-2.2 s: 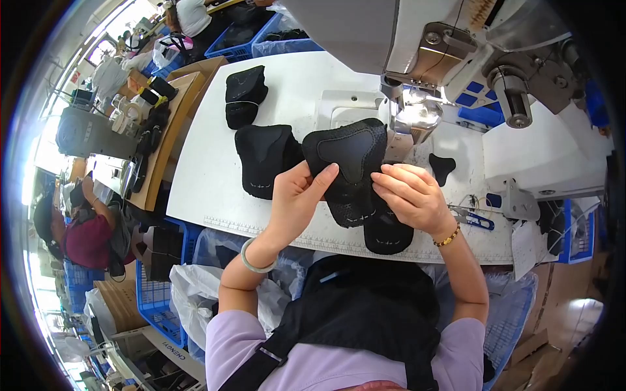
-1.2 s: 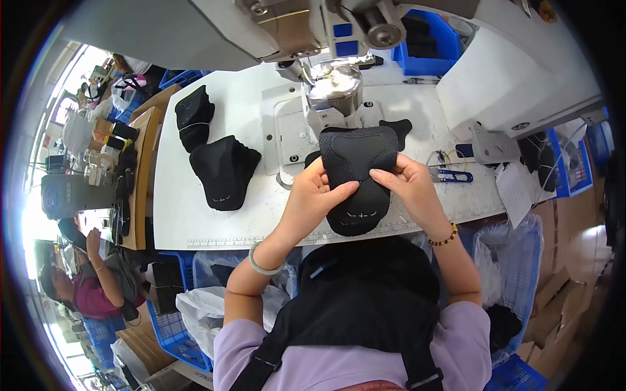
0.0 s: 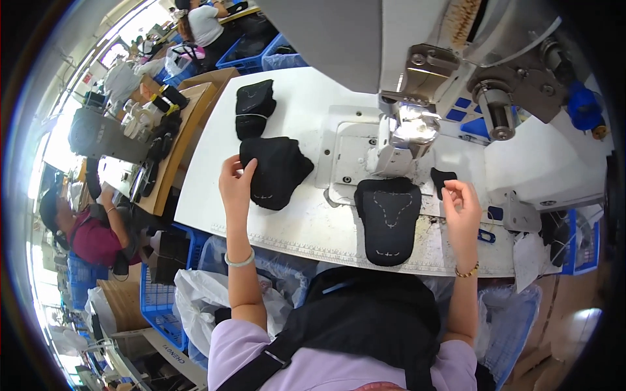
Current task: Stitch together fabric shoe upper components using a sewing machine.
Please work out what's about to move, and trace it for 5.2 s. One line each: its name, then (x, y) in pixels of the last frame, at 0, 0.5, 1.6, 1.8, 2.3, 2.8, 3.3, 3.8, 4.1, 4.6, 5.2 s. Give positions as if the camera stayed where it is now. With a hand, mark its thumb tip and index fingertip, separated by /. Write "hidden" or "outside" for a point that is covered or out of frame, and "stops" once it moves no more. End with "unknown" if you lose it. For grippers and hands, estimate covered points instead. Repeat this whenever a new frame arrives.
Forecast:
black mesh shoe tongue: (388, 220) (388, 220) (394, 202) (391, 186) (393, 182) (390, 181) (386, 174) (390, 146) (388, 147) (393, 151) (389, 143)
black Y-shaped patch: (443, 180) (441, 181) (406, 191) (400, 178) (401, 167) (394, 166) (382, 157) (375, 126) (377, 129) (376, 128) hidden
left hand: (253, 161)/(243, 158) (383, 205)/(375, 179) (397, 193)/(397, 179) (390, 177)/(397, 173) (394, 179)/(400, 173) (387, 175)/(396, 173) (379, 162)/(389, 160) (375, 119)/(384, 120) (376, 118)/(386, 123) (385, 128)/(387, 132) (379, 118)/(385, 114)
right hand: (444, 193)/(449, 186) (442, 191)/(448, 185) (402, 209)/(406, 210) (410, 195)/(424, 190) (408, 178)/(416, 186) (402, 177)/(412, 187) (400, 194)/(395, 194) (401, 162)/(400, 140) (397, 165)/(399, 144) (407, 173)/(400, 146) (421, 173)/(403, 151)

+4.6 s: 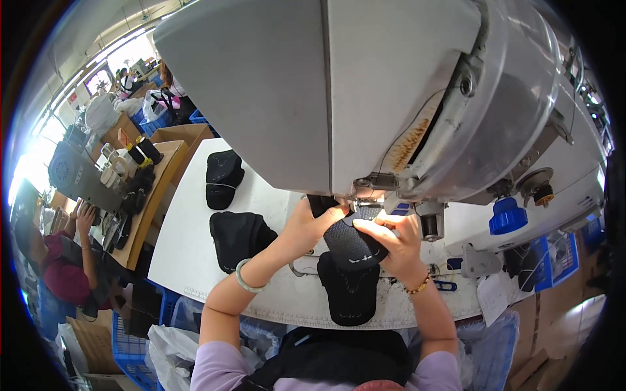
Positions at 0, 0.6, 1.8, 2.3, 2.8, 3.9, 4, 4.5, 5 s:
black mesh shoe tongue: (350, 230) (348, 222) (353, 218) (349, 221) (342, 223) (350, 221) (354, 219) (354, 218) (348, 215)
black Y-shaped patch: (335, 207) hidden (325, 217) (331, 222) (335, 225) hidden hidden hidden hidden
left hand: (343, 208)/(346, 210) (339, 197)/(344, 191) (342, 213)/(344, 205) (327, 204)/(336, 199) (342, 218)/(344, 208) (345, 241)/(353, 230) (346, 244)/(356, 232) (341, 231)/(353, 219) (329, 216)/(341, 208)
right hand: (365, 245)/(357, 223) (378, 245)/(360, 229) (388, 206)/(395, 208) (387, 208)/(386, 203) (386, 227)/(404, 211) (378, 239)/(375, 235) (380, 241)/(379, 241) (373, 238)/(373, 236) (363, 237)/(355, 226)

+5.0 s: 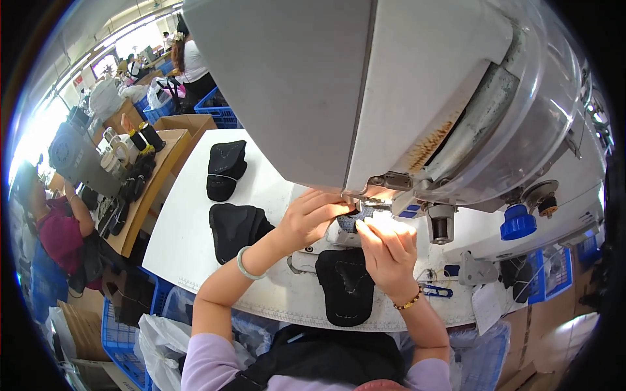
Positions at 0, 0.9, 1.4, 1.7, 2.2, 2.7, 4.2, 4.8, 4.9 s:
black mesh shoe tongue: (352, 214) (359, 209) (357, 211) (340, 219) (348, 224) (360, 229) (338, 207) (337, 220) (336, 220)
black Y-shaped patch: hidden hidden hidden (333, 216) (341, 227) hidden (332, 205) (339, 209) (338, 209)
left hand: (333, 213)/(346, 206) (330, 216)/(346, 211) (336, 235)/(341, 224) (326, 222)/(342, 199) (320, 237)/(349, 214) (347, 242)/(358, 219) (344, 187)/(349, 174) (338, 196)/(347, 191) (338, 195)/(347, 191)
right hand: (366, 237)/(359, 225) (356, 234)/(353, 225) (366, 232)/(367, 220) (366, 228)/(366, 215) (349, 248)/(345, 241) (380, 245)/(375, 244) (366, 227)/(366, 215) (355, 238)/(351, 224) (352, 237)/(348, 223)

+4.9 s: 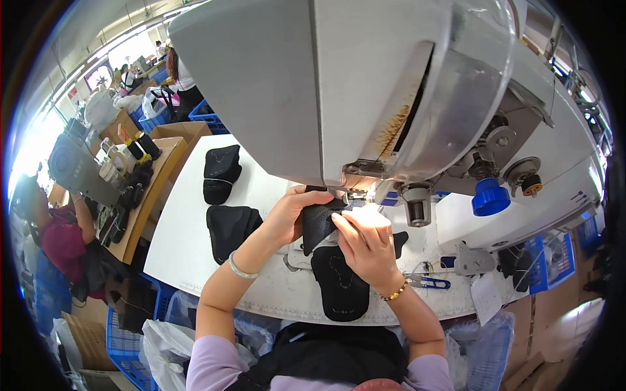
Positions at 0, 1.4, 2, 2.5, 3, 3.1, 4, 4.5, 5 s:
black mesh shoe tongue: (327, 217) (343, 223) (353, 227) (343, 221) (344, 218) (343, 218) (230, 234) stops
black Y-shaped patch: (328, 205) (329, 219) (335, 219) (331, 205) (334, 204) (333, 202) (228, 221) stops
black Y-shaped patch: (400, 240) (400, 240) (400, 240) (400, 240) (400, 240) (400, 240) (400, 240) (350, 279) (351, 281)
left hand: (327, 192)/(336, 188) (330, 218)/(338, 214) (348, 223)/(348, 216) (329, 204)/(336, 200) (323, 201)/(332, 197) (322, 198)/(331, 193) (334, 272)/(330, 250) (333, 267)/(333, 245) (336, 268)/(337, 255)
right hand: (343, 233)/(337, 218) (364, 240)/(360, 228) (379, 236)/(384, 231) (379, 234)/(361, 222) (408, 224)/(410, 214) (417, 211)/(423, 200) (403, 245)/(412, 234) (355, 277)/(362, 274) (354, 276)/(363, 272)

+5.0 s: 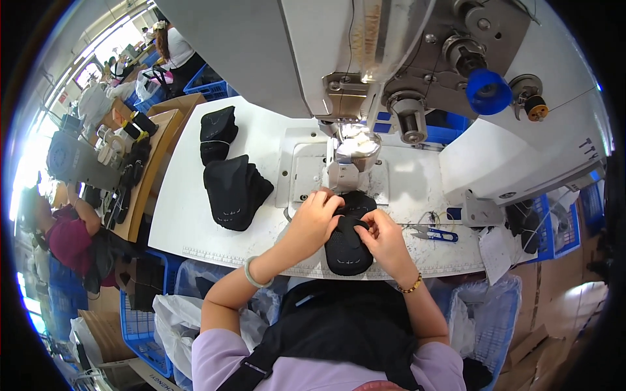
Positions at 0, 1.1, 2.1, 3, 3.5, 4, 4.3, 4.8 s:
black mesh shoe tongue: (350, 233) (340, 200) (322, 171) (337, 167) (337, 158) stops
black Y-shaped patch: (352, 228) (340, 182) (305, 156) (316, 137) (324, 142) (315, 138) (310, 140) (311, 147)
left hand: (338, 220)/(338, 206) (343, 190)/(350, 188) (311, 151)/(318, 148) (329, 146)/(336, 148) (326, 137)/(332, 131) (325, 137)/(334, 140) (325, 145)/(333, 144) (318, 166)/(321, 158)
right hand: (357, 227)/(366, 223) (356, 182)/(372, 182) (349, 186)/(334, 166) (352, 185)/(350, 161) (370, 184)/(351, 162) (375, 182)/(359, 163) (392, 174)/(378, 157) (386, 151)/(387, 141)

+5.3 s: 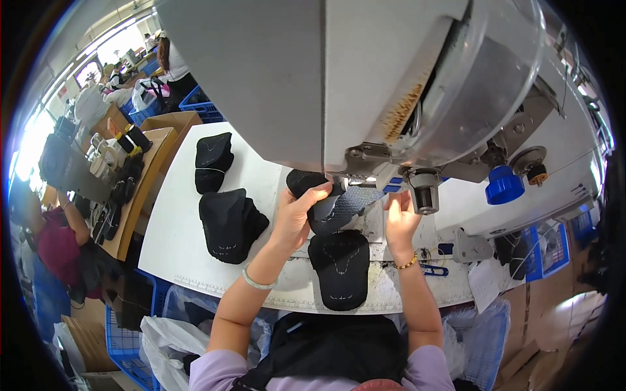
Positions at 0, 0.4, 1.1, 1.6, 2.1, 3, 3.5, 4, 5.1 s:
black mesh shoe tongue: (335, 203) (341, 205) (341, 200) (348, 205) (345, 198) (340, 196) (346, 194) (345, 194) (348, 210)
black Y-shaped patch: (322, 207) (336, 209) hidden hidden hidden hidden hidden hidden (346, 210)
left hand: (324, 188)/(330, 181) (333, 197)/(336, 197) (331, 219)/(344, 206) (338, 224)/(347, 212) (326, 208)/(341, 198) (319, 195)/(330, 185) (320, 202)/(334, 194) (321, 214)/(331, 201) (327, 224)/(341, 198)
right hand: (386, 192)/(392, 183) (381, 201)/(391, 194) (366, 220)/(362, 212) (368, 222)/(369, 221) (363, 220)/(354, 212) (353, 217)/(349, 202) (350, 218)/(349, 209) (355, 211)/(355, 198) (357, 234)/(356, 232)

